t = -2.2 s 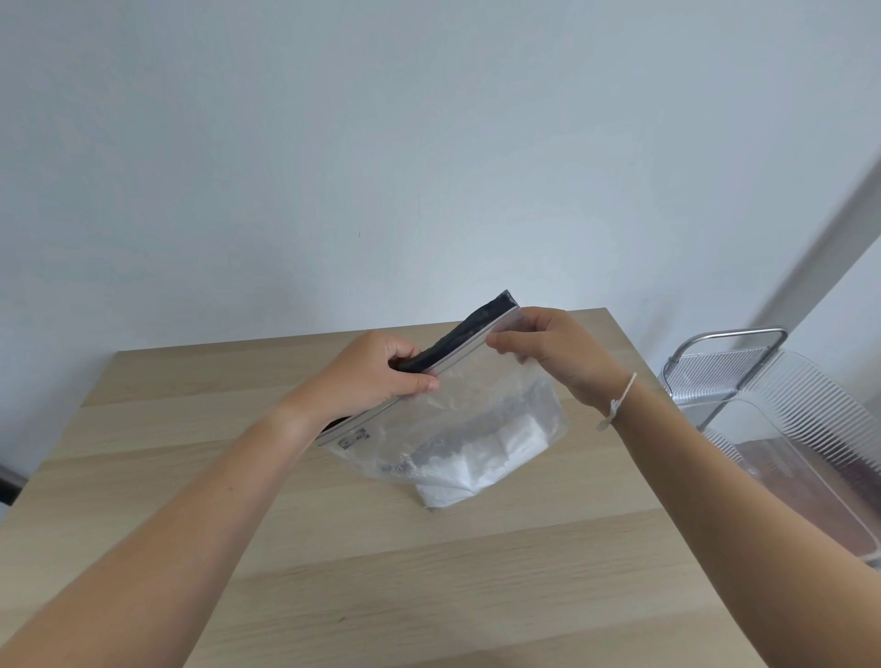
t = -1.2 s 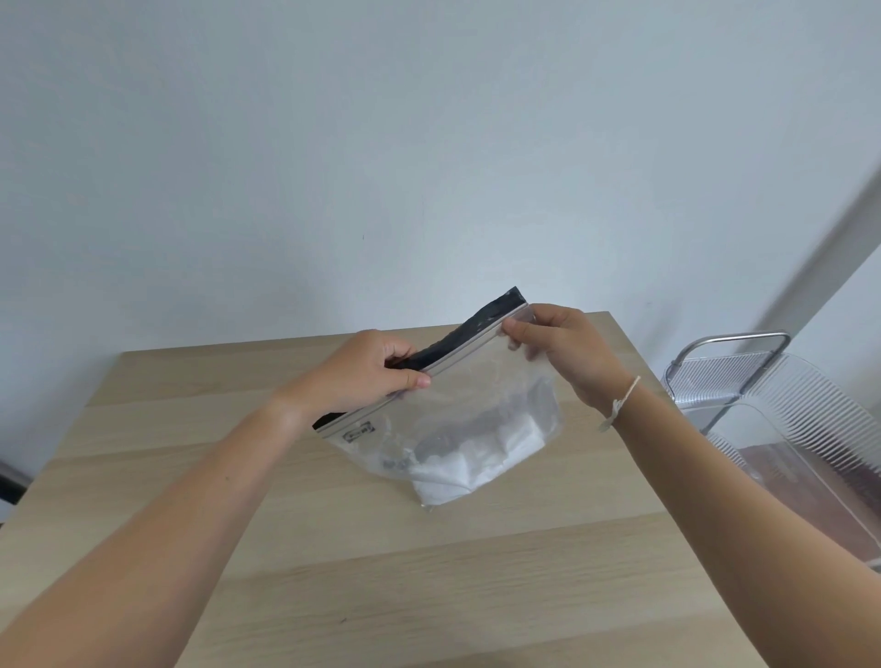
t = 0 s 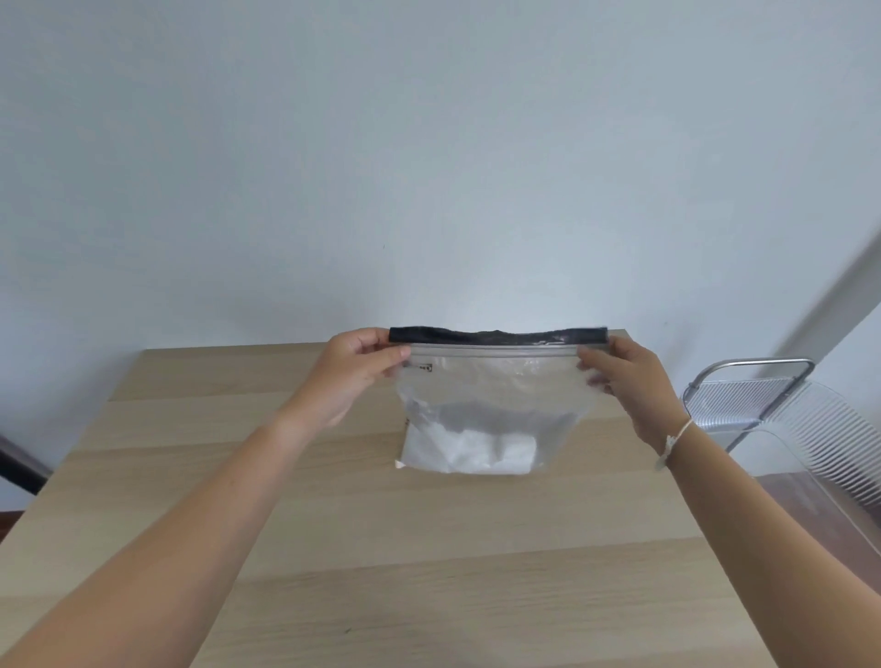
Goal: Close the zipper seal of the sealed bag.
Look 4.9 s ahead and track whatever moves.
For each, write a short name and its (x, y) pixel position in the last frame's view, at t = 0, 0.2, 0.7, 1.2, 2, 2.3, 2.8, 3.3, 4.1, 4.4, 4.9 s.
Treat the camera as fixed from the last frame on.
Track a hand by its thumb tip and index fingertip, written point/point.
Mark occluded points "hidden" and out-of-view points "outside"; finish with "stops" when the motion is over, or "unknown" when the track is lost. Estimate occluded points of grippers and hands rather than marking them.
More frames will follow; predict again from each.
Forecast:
clear zipper bag with black seal and white pads inside: (489, 402) (464, 389) (473, 403) (476, 419) (480, 421) (479, 421) (479, 422) (481, 423) (475, 420) (482, 423) (481, 425)
left hand: (408, 354)/(416, 349) (423, 324)/(431, 318) (451, 307)/(453, 309) (464, 319)/(465, 322) (473, 337)/(477, 327) (464, 331)/(468, 335) (460, 329)/(464, 334) (466, 341)/(472, 339) (453, 349)/(456, 342) (452, 345)/(451, 344) (463, 375)/(467, 353)
right hand: (578, 350)/(576, 348) (555, 339)/(566, 294) (476, 333)/(482, 341) (484, 357)/(488, 354) (488, 353)/(498, 361) (484, 356)/(493, 362) (488, 349)/(498, 356) (486, 353)/(493, 358) (512, 365)/(517, 369) (515, 357)/(516, 362) (505, 382)/(513, 384)

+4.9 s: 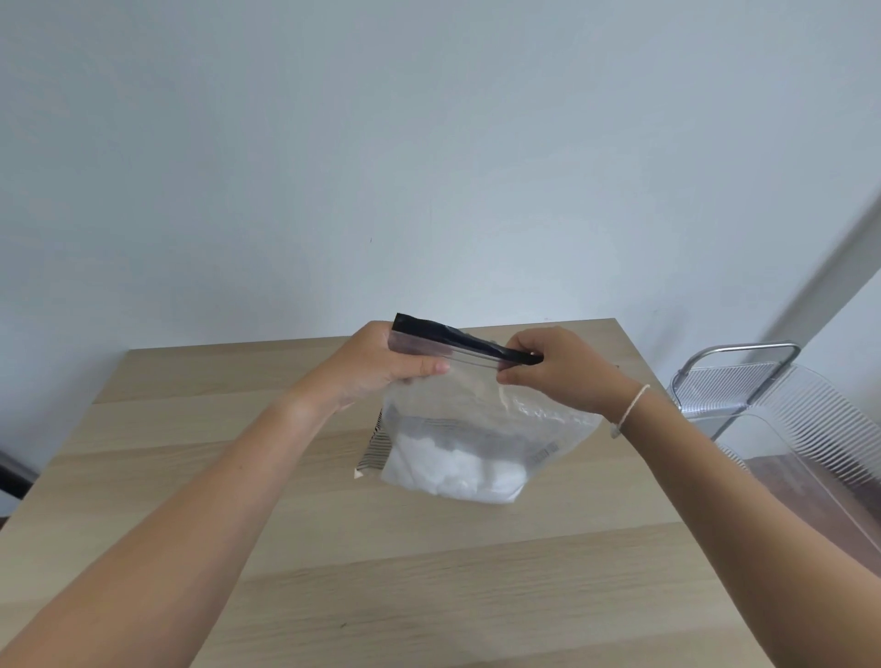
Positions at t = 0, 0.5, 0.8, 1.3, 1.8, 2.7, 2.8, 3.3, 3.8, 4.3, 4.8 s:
left hand: (451, 367)/(455, 346) (445, 360)/(450, 348) (441, 361)/(449, 349) (443, 361)/(449, 352) (444, 359)/(447, 350) (428, 380)/(427, 377) (451, 386)/(450, 380) (475, 383)/(467, 383) stops
right hand: (495, 374)/(502, 376) (493, 377)/(501, 375) (498, 378)/(508, 382) (499, 377)/(512, 379) (499, 371)/(507, 374) (514, 367)/(522, 370) (508, 369)/(516, 373) (505, 378)/(509, 379) stops

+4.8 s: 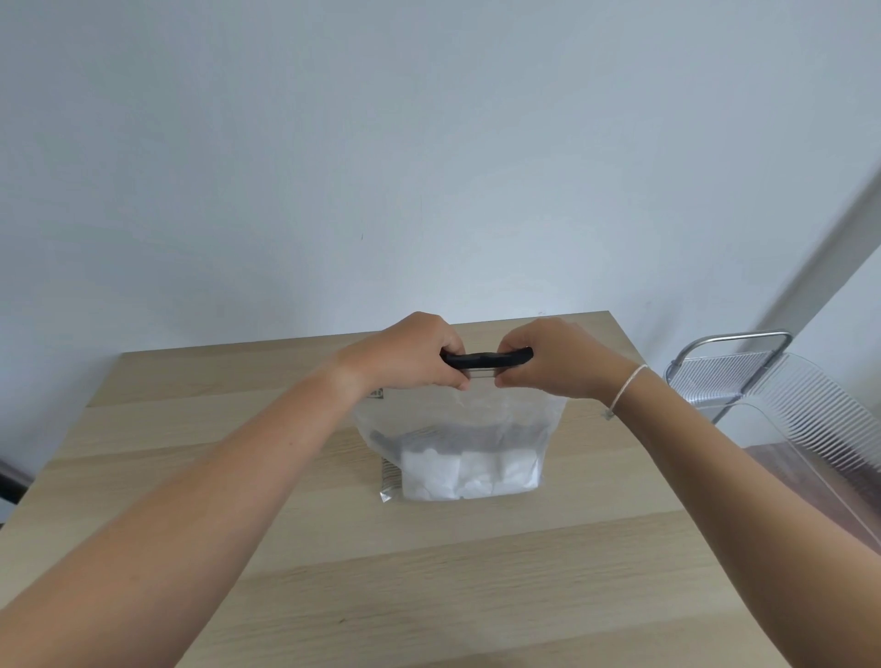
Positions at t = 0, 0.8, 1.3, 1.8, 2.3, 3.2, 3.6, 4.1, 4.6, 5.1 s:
clear zipper bag with black seal and white pads inside: (464, 426) (465, 415) (468, 416) (473, 403) (467, 410) (468, 412) (469, 414) (472, 412) (484, 415) (487, 411)
left hand: (470, 383)/(461, 382) (466, 378)/(455, 376) (455, 373)/(443, 375) (452, 376)/(446, 377) (453, 378)/(453, 381) (455, 381)/(452, 383) (454, 380)/(448, 382) (456, 373)/(436, 371) (430, 365)/(425, 369) (410, 356)/(389, 357)
right hand: (493, 378)/(500, 376) (496, 373)/(504, 374) (502, 372)/(512, 373) (508, 371)/(514, 371) (484, 373)/(492, 375) (481, 371)/(485, 373) (481, 372)/(485, 377) (493, 375)/(505, 374) (505, 362)/(518, 363) (515, 358)/(550, 357)

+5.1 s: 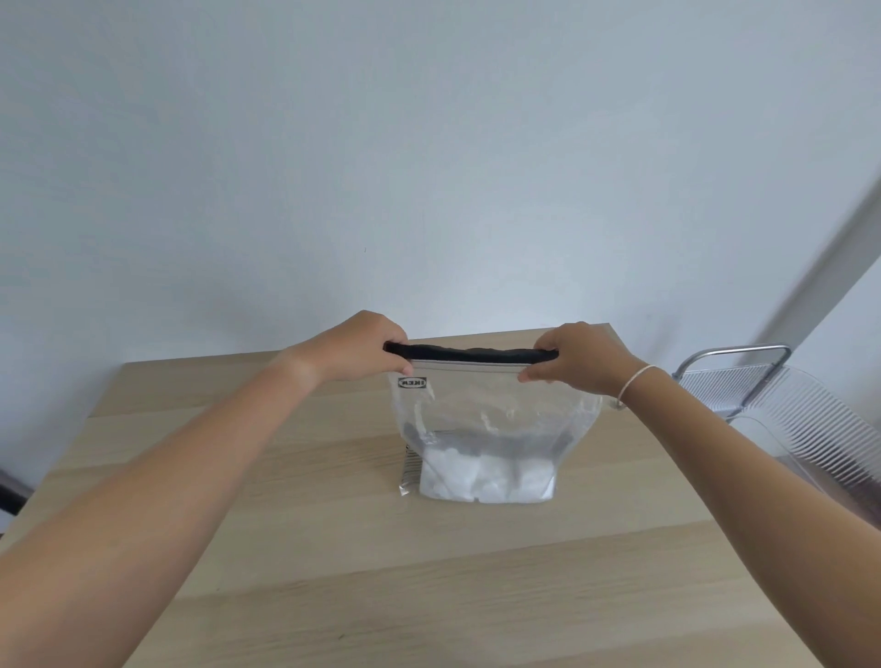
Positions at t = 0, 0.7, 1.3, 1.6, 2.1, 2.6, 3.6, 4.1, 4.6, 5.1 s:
clear zipper bag with black seal and white pads inside: (489, 424) (480, 420) (476, 417) (478, 415) (476, 405) (476, 400) (476, 386) (470, 388) stops
left hand: (411, 369)/(391, 370) (385, 367)/(377, 368) (388, 356)/(397, 358) (407, 365)/(412, 360) (411, 352)/(415, 348) (408, 352)/(412, 347) (420, 355)/(425, 351) (389, 350)/(400, 348) (379, 345)/(392, 345) (406, 408)/(406, 403)
right hand: (516, 371)/(551, 370) (551, 361)/(573, 364) (550, 359)/(546, 354) (553, 352)/(555, 360) (540, 359)/(545, 360) (540, 353)/(542, 353) (531, 345)/(532, 347) (556, 348)/(562, 355) (563, 344)/(567, 353) (537, 425)/(536, 403)

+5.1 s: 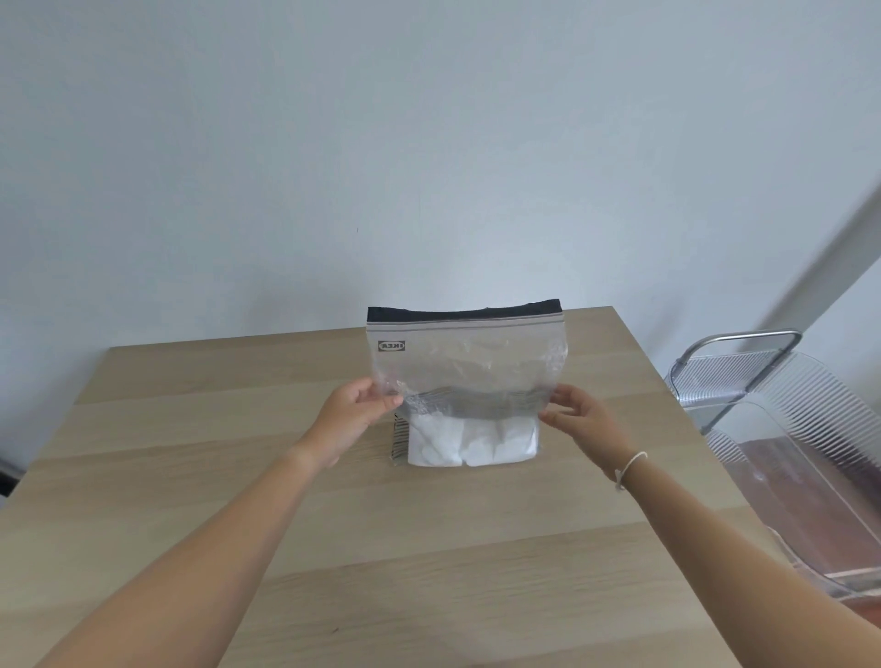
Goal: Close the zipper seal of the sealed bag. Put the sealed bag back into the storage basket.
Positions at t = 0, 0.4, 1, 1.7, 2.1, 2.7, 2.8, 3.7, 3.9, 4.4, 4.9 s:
clear zipper bag with black seal and white pads inside: (468, 384) (469, 418) (462, 498) (455, 499) (455, 499) (455, 499) (455, 499) (547, 476) (633, 423) (797, 400) (778, 449)
left hand: (401, 398)/(401, 393) (401, 390)/(406, 394) (397, 467)/(371, 436) (444, 477)/(433, 433) (444, 479)/(433, 438) (431, 477)/(419, 435) (421, 475)/(407, 435) (470, 434)/(475, 410) (550, 394)/(549, 368) (718, 376)/(708, 353) (720, 422)/(699, 409)
right hand: (537, 416)/(536, 393) (540, 401)/(542, 406) (534, 472)/(541, 452) (464, 467)/(470, 426) (465, 470)/(472, 429) (480, 464)/(487, 428) (487, 469)/(492, 434) (653, 505)/(634, 471) (748, 454)/(726, 423) outside (877, 459)/(848, 456)

